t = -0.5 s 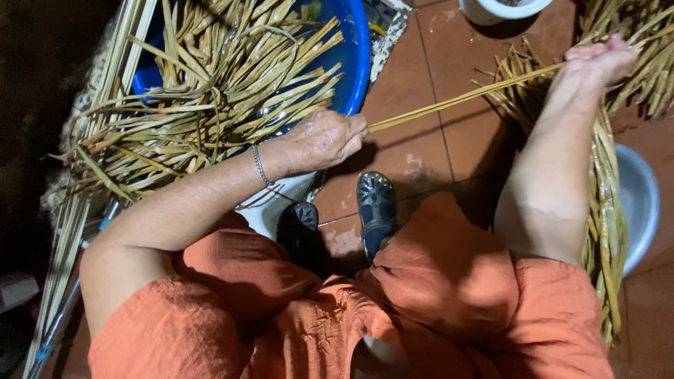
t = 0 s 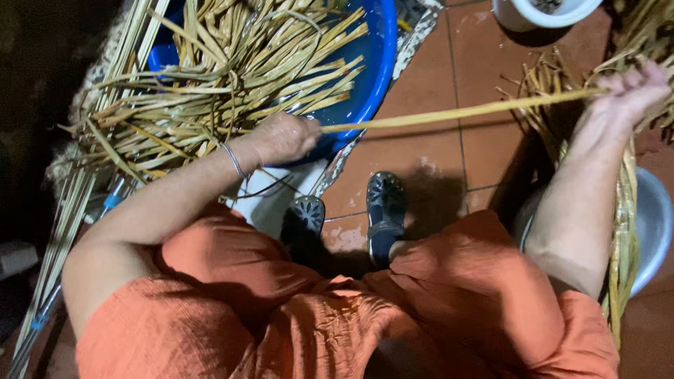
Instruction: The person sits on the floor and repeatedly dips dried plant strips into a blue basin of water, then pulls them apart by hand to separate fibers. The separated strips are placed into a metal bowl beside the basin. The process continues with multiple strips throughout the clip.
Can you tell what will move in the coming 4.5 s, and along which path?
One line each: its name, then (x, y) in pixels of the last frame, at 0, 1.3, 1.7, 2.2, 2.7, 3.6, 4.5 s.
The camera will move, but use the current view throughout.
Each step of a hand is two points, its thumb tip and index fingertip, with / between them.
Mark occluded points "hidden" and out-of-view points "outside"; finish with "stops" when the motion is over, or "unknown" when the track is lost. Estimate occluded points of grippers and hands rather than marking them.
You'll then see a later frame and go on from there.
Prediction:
bunch of tan plant strips: (458, 113) (404, 107) (398, 99) (451, 60) (456, 59) (393, 112) (412, 101)
tan plant strip: hidden (387, 85) (386, 74) (420, 66) (453, 85) (411, 93) hidden
flat yellow plant strip: hidden hidden hidden hidden hidden (301, 92) (405, 58)
left hand: (315, 138)/(309, 134) (345, 121)/(361, 111) (386, 78)/(391, 89) (391, 87)/(390, 100) (367, 112)/(364, 117) (289, 114)/(290, 103) (394, 64)/(390, 46)
right hand: (653, 59)/(648, 55) (440, 42)/(429, 41) (397, 64)/(379, 64) (491, 17)/(474, 20) (599, 42)/(599, 34) (557, 17)/(541, 50) (449, 26)/(439, 22)

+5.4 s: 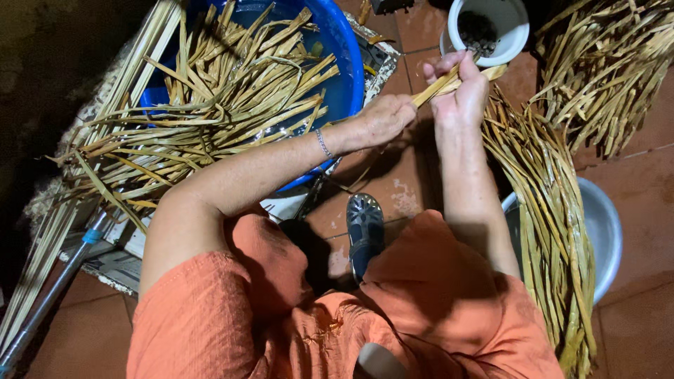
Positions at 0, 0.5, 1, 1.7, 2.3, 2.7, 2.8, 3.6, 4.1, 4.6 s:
bunch of tan plant strips: (437, 92) (402, 98) (425, 95) (447, 98) (383, 167) (381, 161) (378, 156) (416, 109) (437, 108) (425, 113)
flat yellow plant strip: (423, 97) (433, 114) (446, 128) (443, 137) hidden hidden hidden hidden hidden hidden
wide pale plant strip: hidden hidden hidden hidden (283, 122) (350, 98) (363, 104) (411, 100) (427, 106) (420, 111)
left hand: (410, 105)/(404, 118) (392, 132)/(387, 140) (369, 150)/(364, 154) (299, 167)/(300, 165) (282, 145)/(281, 131) (334, 117)/(336, 106) (345, 123)/(348, 107) (390, 111)/(385, 126) (371, 132)/(364, 141) (298, 163)/(295, 158)
right hand: (472, 55)/(460, 59) (533, 69)/(528, 67) (583, 89)/(579, 81) (618, 98)/(606, 97) (476, 82)/(458, 95) (413, 76)/(396, 82) (414, 75)/(401, 72) (466, 47)/(447, 53) (528, 56)/(518, 54) (567, 48)/(554, 45)

